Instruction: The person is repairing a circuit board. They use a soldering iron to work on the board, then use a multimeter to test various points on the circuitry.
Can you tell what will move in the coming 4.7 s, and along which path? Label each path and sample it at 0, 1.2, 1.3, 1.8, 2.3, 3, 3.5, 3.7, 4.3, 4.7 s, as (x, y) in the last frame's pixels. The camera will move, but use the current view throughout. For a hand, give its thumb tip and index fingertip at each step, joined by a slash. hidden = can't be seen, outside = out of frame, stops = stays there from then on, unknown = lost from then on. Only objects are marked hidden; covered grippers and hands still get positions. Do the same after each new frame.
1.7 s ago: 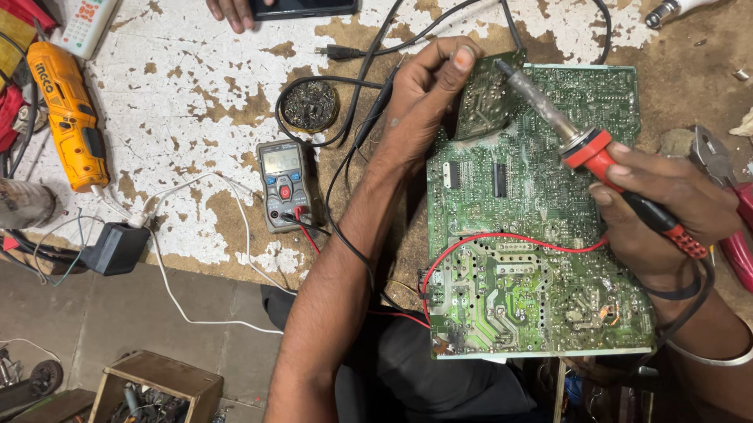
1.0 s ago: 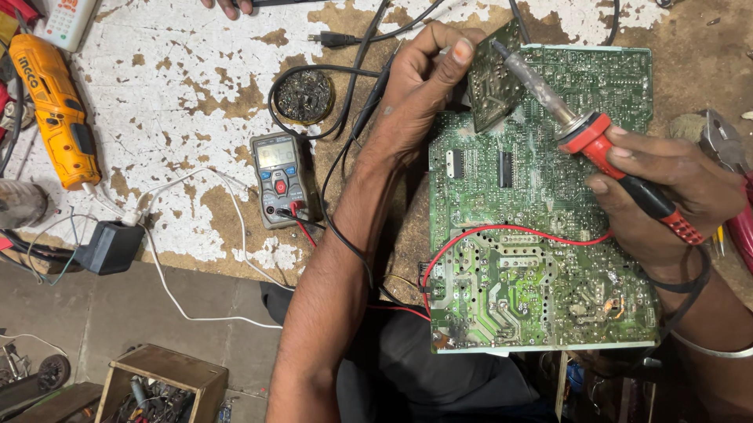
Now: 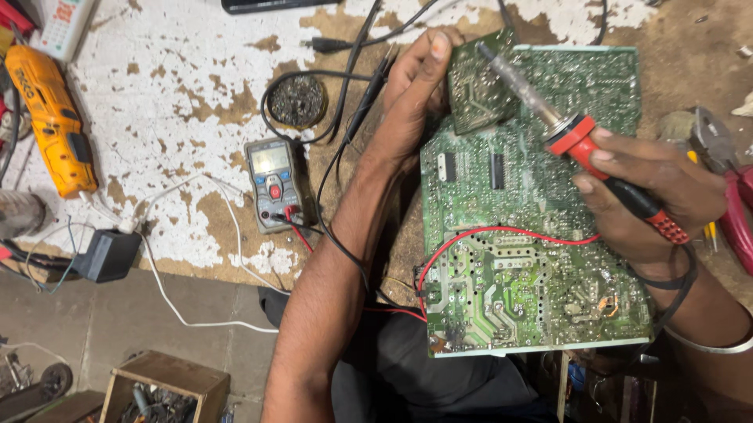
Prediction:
red and black soldering iron: (574, 137) (527, 138) (528, 138) (544, 136) (537, 139) (556, 161) (558, 157) (562, 158) (573, 145) (565, 146)
small green circuit board: (482, 82) (375, 91) (377, 90) (400, 92) (410, 94) (458, 90) stops
left hand: (438, 43)/(468, 53) (338, 24)/(366, 10) (338, 24)/(366, 10) (366, 45)/(390, 30) (385, 41)/(407, 41) (412, 48)/(458, 53) (420, 52)/(460, 58) (420, 51)/(457, 61) (423, 55)/(449, 74) (421, 52)/(449, 69)
right hand: (580, 178)/(602, 161) (531, 183)/(540, 157) (533, 181)/(542, 156) (547, 180)/(560, 152) (553, 187)/(562, 175) (562, 196)/(575, 184) (571, 200)/(577, 179) (575, 194)/(583, 179) (589, 177)/(610, 161) (576, 182)/(596, 171)

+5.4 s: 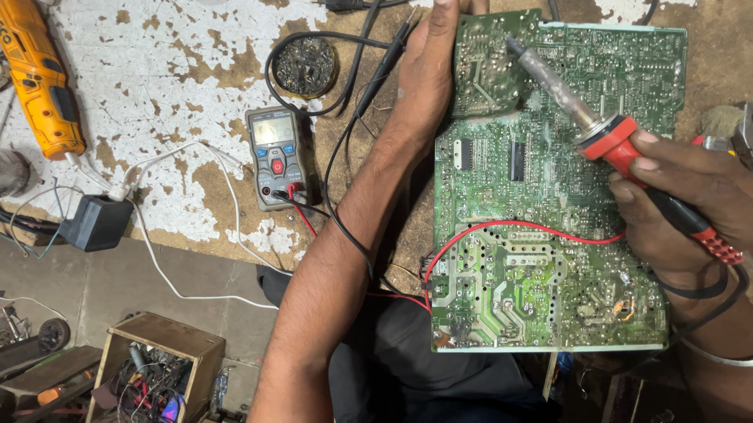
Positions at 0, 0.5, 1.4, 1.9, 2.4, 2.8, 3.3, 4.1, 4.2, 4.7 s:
red and black soldering iron: (612, 141) (609, 153) (592, 154) (593, 151) (595, 151) (599, 158) (591, 152) (607, 152) (613, 144) (616, 144)
small green circuit board: (492, 63) (485, 75) (482, 70) (481, 69) (483, 69) (482, 73) (484, 68) (479, 72) (474, 66) (475, 66)
left hand: (440, 7)/(482, 39) (438, 7)/(481, 31) (432, 10)/(470, 39) (429, 13)/(472, 27) (432, 14)/(470, 27) (428, 12)/(469, 25) (435, 11)/(472, 22) (423, 6)/(467, 40) (416, 6)/(466, 31) (414, 3)/(442, 11)
right hand: (616, 181)/(643, 166) (620, 185)/(642, 175) (605, 187)/(622, 173) (604, 184)/(622, 170) (602, 183)/(621, 171) (609, 187)/(627, 178) (602, 186)/(616, 177) (612, 182)/(631, 172) (616, 179)/(638, 170) (620, 183)/(643, 169)

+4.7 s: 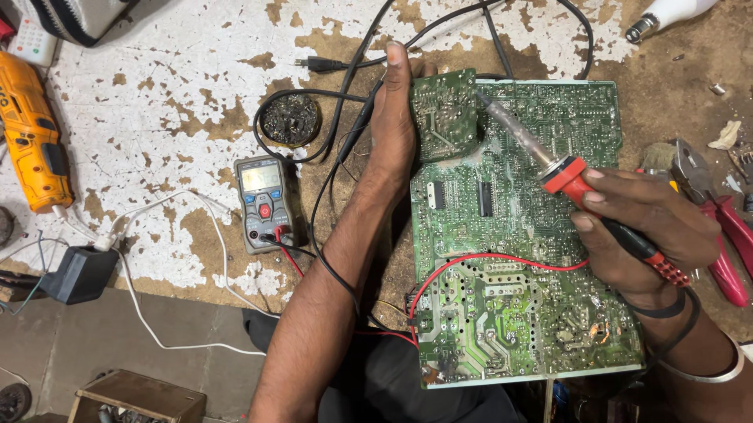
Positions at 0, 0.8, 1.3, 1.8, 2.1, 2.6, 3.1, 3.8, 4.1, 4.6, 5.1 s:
red and black soldering iron: (568, 177) (557, 191) (559, 192) (556, 196) (554, 191) (561, 179) (547, 189) (547, 188) (572, 181) (544, 191) (545, 190)
small green circuit board: (445, 114) (439, 107) (436, 101) (440, 108) (441, 111) (444, 109) (443, 110) (440, 110) (440, 107) stops
left hand: (388, 67)/(414, 69) (379, 69)/(428, 74) (374, 73)/(422, 68) (385, 64)/(426, 91) (384, 68)/(430, 82) (385, 79)/(412, 62) (389, 73)/(421, 79) (386, 72)/(419, 75) (384, 72)/(422, 80) (386, 75)/(413, 53) (388, 69)/(429, 73)
right hand: (576, 210)/(593, 198) (566, 219)/(579, 208) (573, 230)/(583, 208) (570, 228)/(577, 211) (576, 218)/(582, 207) (583, 208)/(600, 200) (558, 216)/(570, 209) (557, 214)/(564, 204) (571, 211)/(578, 200) (566, 232)/(562, 211) (567, 224)/(568, 208)

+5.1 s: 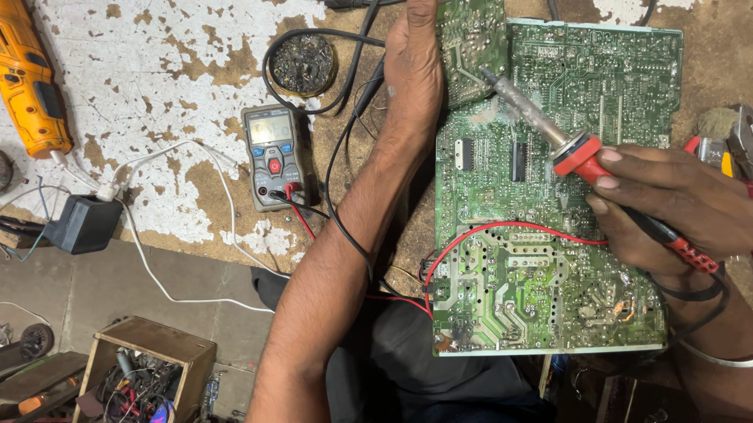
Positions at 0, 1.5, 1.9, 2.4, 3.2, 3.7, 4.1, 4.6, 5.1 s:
red and black soldering iron: (581, 157) (581, 151) (666, 207) outside outside outside outside outside outside
small green circuit board: (473, 51) (461, 38) (447, 44) (425, 16) (403, 77) (393, 81) stops
left hand: (414, 3)/(460, 12) outside outside/(447, 24) outside (388, 175)/(402, 132) (312, 230)/(345, 178) (296, 269)/(311, 237) (296, 263)/(294, 218) (419, 229)/(418, 177)
right hand: (601, 198)/(607, 179) (588, 186)/(606, 170) (653, 228)/(681, 212) outside outside outside outside outside outside

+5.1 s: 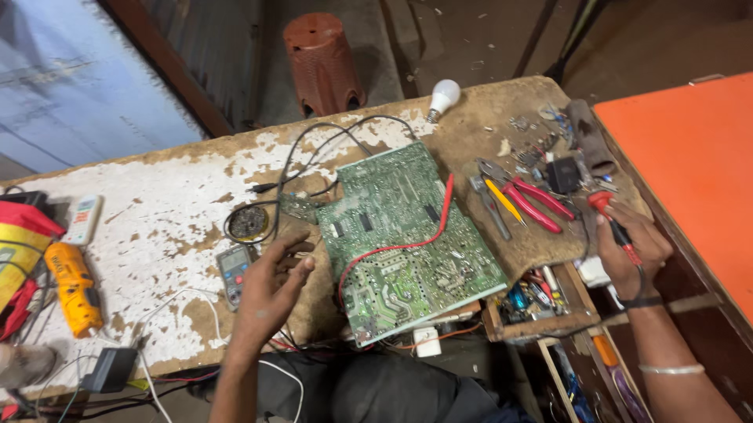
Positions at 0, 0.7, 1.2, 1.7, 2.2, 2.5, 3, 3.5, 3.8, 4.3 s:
red and black soldering iron: (601, 201) (621, 211) (599, 201) (585, 208) (585, 208) hidden hidden hidden hidden hidden
red multimeter probe: (447, 201) (447, 201) (447, 201) (447, 201) (447, 201) (447, 201) (445, 214) (413, 223) (408, 242) (413, 273)
left hand: (311, 260)/(305, 235) (298, 280)/(292, 254) (300, 261)/(291, 239) (328, 248)/(301, 218) (326, 248)/(303, 221) (324, 248)/(306, 224) (322, 247)/(304, 224) (319, 244)/(306, 223) (319, 253)/(304, 230) (326, 364)/(319, 337)
right hand: (608, 215)/(614, 210) (620, 227)/(628, 222) (611, 229)/(609, 214) (490, 206)/(479, 194) (388, 194)/(378, 183) (433, 187)/(422, 180) (462, 209)/(456, 199) (416, 232)/(431, 221) (413, 237)/(419, 233) (424, 260)/(400, 260)

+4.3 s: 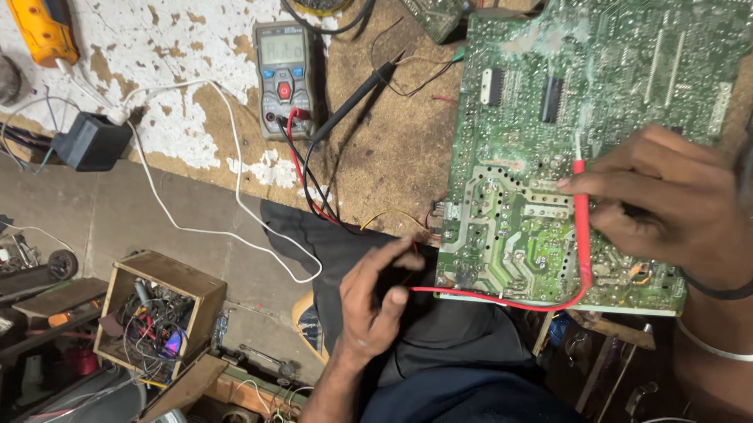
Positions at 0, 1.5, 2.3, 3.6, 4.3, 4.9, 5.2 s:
red multimeter probe: (581, 217) (596, 177) (628, 229) (612, 220) (606, 238) (618, 255) (638, 261)
black multimeter probe: (355, 99) (355, 99) (355, 99) (327, 216) (372, 202) (452, 241) (474, 247)
left hand: (407, 287)/(403, 239) outside/(577, 412) (364, 283)/(370, 261) (347, 253)/(343, 226) (345, 290)/(365, 254) (415, 239)/(425, 215) (465, 250)/(459, 201)
right hand: (603, 196)/(570, 183) (600, 211)/(589, 198) (612, 232)/(600, 209) (610, 242)/(596, 217) (591, 246)/(574, 219) (580, 246)/(562, 223) (588, 249)/(570, 223)

